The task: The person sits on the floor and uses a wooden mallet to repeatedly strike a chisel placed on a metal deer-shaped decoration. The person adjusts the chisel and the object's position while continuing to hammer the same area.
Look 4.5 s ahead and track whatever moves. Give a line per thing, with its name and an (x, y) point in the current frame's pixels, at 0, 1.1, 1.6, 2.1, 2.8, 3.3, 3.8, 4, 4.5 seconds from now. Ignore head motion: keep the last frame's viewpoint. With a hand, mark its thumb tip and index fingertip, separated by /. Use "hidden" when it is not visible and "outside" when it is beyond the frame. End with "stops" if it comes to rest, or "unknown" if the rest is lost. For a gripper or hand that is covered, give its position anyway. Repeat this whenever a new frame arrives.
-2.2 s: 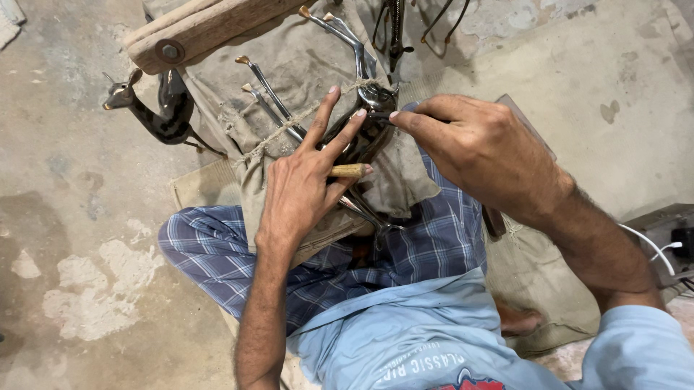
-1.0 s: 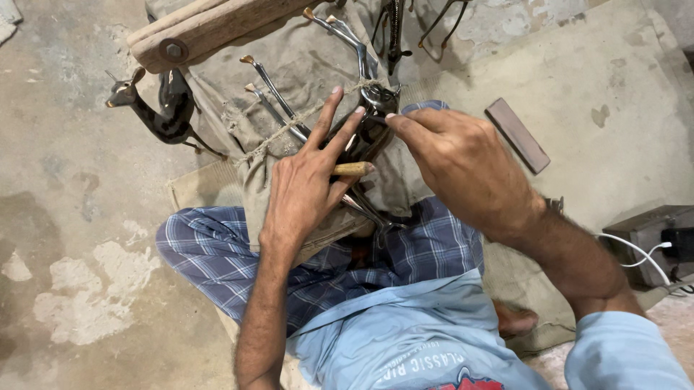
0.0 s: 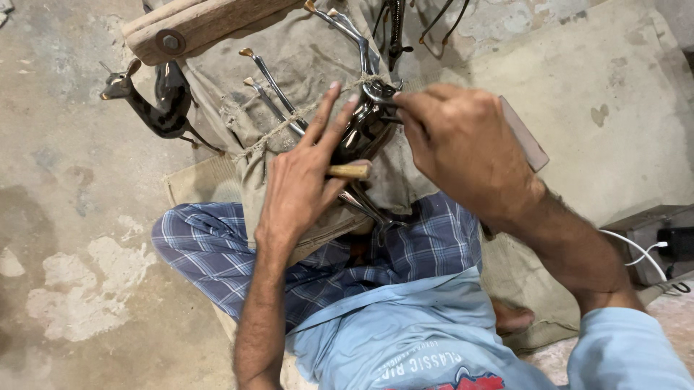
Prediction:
wooden-handled chisel: (340, 171) (345, 148) (359, 135) (366, 131) (352, 108) (290, 39) (290, 44) stops
shiny metal deer figurine: (362, 132) (362, 132) (362, 132) (362, 132) (362, 132) (356, 127) (350, 131) stops
left hand: (367, 172)/(353, 101) (352, 132)/(374, 108) (364, 119)/(375, 103) (359, 114)/(371, 101) (350, 88)/(356, 74) (286, 37)/(294, 19) (293, 35)/(289, 24) (294, 33)/(287, 24) (293, 31)/(286, 29)
right hand: (402, 108)/(399, 98) (417, 132)/(414, 130) (389, 95)/(388, 82) unknown

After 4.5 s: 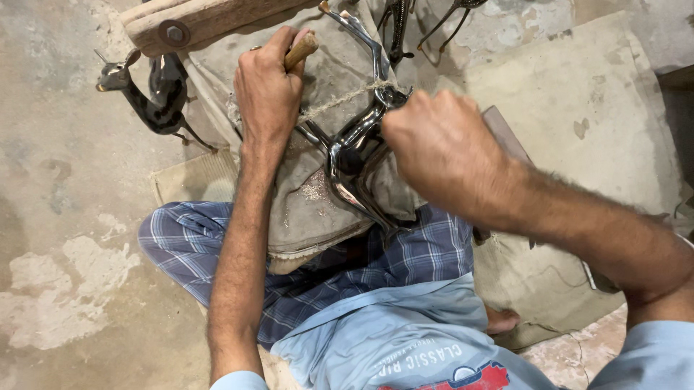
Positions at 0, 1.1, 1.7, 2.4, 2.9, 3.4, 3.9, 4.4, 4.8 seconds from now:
wooden-handled chisel: (296, 53) (294, 59) (289, 59) (290, 61) (288, 58) (298, 200) (326, 204) (324, 206) (293, 216)
black metal divider compass: hidden (408, 125) (414, 127) (422, 129) (426, 136) (430, 144) (406, 148) (383, 152) (366, 155)
shiny metal deer figurine: (359, 139) (366, 140) (362, 139) (360, 141) (346, 148) (356, 135) stops
left hand: (306, 40)/(297, 38) (308, 41)/(299, 39) (304, 40)/(300, 40) (303, 43)/(298, 44) (299, 46)/(295, 42) (331, 178)/(321, 145) (353, 202)/(347, 148) (354, 202)/(346, 150) (326, 185)/(297, 142)
right hand: (424, 129)/(426, 145) (424, 120)/(412, 108) (421, 133)/(436, 148) (415, 135)/(421, 131) (410, 128)/(408, 124) (429, 154)/(412, 130) (391, 158)/(377, 141) (396, 153)/(371, 138) (396, 147)/(381, 136)

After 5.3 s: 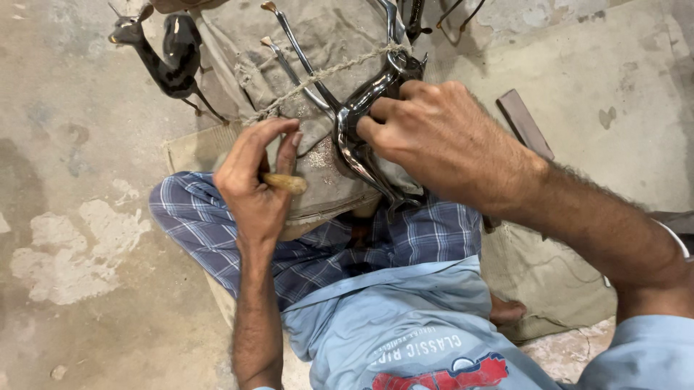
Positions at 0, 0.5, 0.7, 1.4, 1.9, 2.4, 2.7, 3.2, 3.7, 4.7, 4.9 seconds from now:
wooden-handled chisel: (276, 181) (345, 171) (358, 159) (355, 144) (357, 145) (359, 146) (361, 146) (372, 157) (369, 166) (332, 160) (305, 178)
left hand: (299, 136)/(291, 123) (359, 148)/(355, 129) (348, 146)/(350, 130) (344, 131)/(362, 87) (336, 152)/(335, 122) (353, 141)/(345, 123) (361, 134)/(370, 113) (367, 135)/(389, 114) (356, 148)/(371, 125) (338, 141)/(341, 129) (330, 156)/(323, 133)
right hand: (397, 136)/(378, 117) (384, 116)/(348, 76) (373, 132)/(343, 80) (411, 68)/(378, 45) (394, 166)/(389, 105) (314, 140)/(300, 89) (406, 127)/(394, 98) (430, 139)/(400, 118) (413, 138)/(387, 109) (389, 143)/(387, 134) (391, 152)/(394, 147)

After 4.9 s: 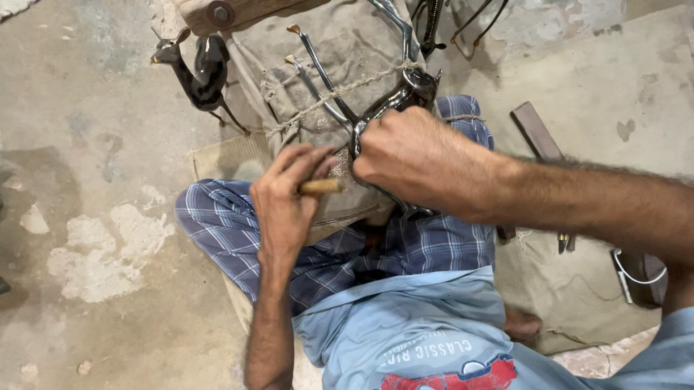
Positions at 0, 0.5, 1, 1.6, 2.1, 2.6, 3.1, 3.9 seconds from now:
wooden-handled chisel: (314, 187) (322, 193) (321, 195) (302, 196) (251, 149) (302, 89) (355, 61) (437, 125)
long wooden mallet stick: (506, 232) (506, 232) (506, 232) (506, 232) (506, 232) (544, 165) (563, 142) (550, 192)
black metal divider compass: hidden hidden hidden (402, 115) (509, 137) (498, 155) (510, 156) (544, 160)
left hand: (339, 166)/(332, 145) (337, 176)/(337, 156) (335, 175)/(336, 152) (324, 181)/(314, 153) (256, 143)/(251, 123) (330, 117)/(284, 59) (369, 99)/(350, 33) (414, 115)/(443, 109)
right hand: (396, 164)/(398, 158) (382, 184)/(389, 180) (359, 103)/(364, 104) (408, 107)/(402, 108) (509, 145)/(510, 127) (477, 176)/(485, 163) (489, 164)/(480, 166) (433, 228)/(439, 210)

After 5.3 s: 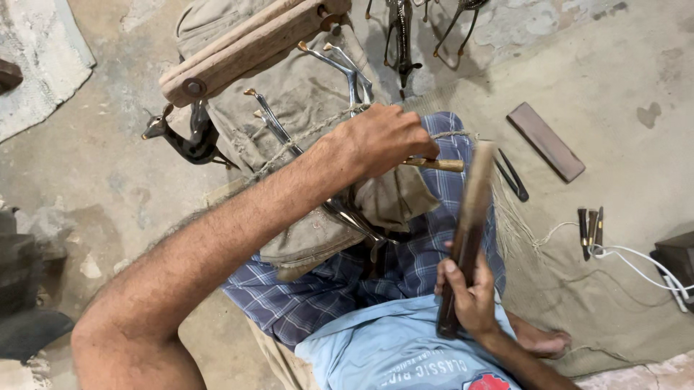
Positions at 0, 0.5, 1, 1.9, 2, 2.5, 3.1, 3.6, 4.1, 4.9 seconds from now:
wooden-handled chisel: (427, 164) (430, 168) (432, 168) (433, 173) (433, 174) (434, 178) (434, 180) (429, 181) (423, 181) (320, 131)
long wooden mallet stick: (466, 238) (482, 247) (463, 254) (461, 237) (471, 244) (491, 237) (476, 237) (482, 238) (496, 235) (424, 109)
left hand: (406, 152)/(432, 151) (400, 150)/(436, 153) (406, 154)/(430, 153) (402, 155)/(437, 156) (399, 158)/(436, 157) (402, 162)/(437, 162) (400, 167)/(438, 163) (399, 171)/(434, 162) (386, 163)/(429, 161) (341, 159)/(309, 115)
right hand: (448, 264)/(448, 247) (452, 268)/(455, 249) (451, 266)/(452, 249) (449, 269)/(453, 252) (455, 270)/(458, 250) (460, 270)/(468, 250) (462, 273)/(470, 257) (468, 274)/(481, 255) (473, 271)/(490, 255) (459, 173)/(471, 154)

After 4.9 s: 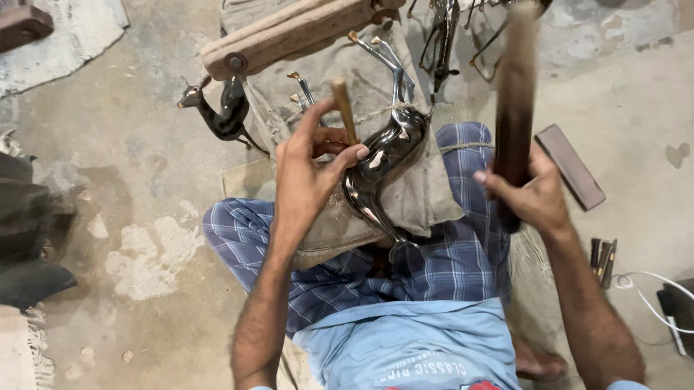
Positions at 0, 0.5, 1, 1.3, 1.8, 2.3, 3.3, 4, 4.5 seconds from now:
wooden-handled chisel: (347, 117) (353, 112) (355, 113) (352, 117) (341, 128) (346, 136) (395, 149) (400, 148) (393, 148)
long wooden mallet stick: (515, 119) (477, 92) (492, 62) (480, 44) (478, 50) (490, 73) (517, 137) (510, 152) (507, 151)
left hand: (364, 148)/(337, 99) (364, 148)/(345, 100) (362, 150)/(350, 103) (360, 151)/(347, 110) (352, 158)/(334, 118) (359, 164)/(338, 127) (385, 178)/(388, 134) stops
right hand: (480, 178)/(494, 159) (479, 124)/(474, 73) (501, 80)/(472, 32) (498, 74)/(467, 22) (488, 71)/(451, 19) (485, 80)/(451, 44) (524, 149)/(521, 97) (515, 174)/(515, 125) (511, 176)/(507, 126)

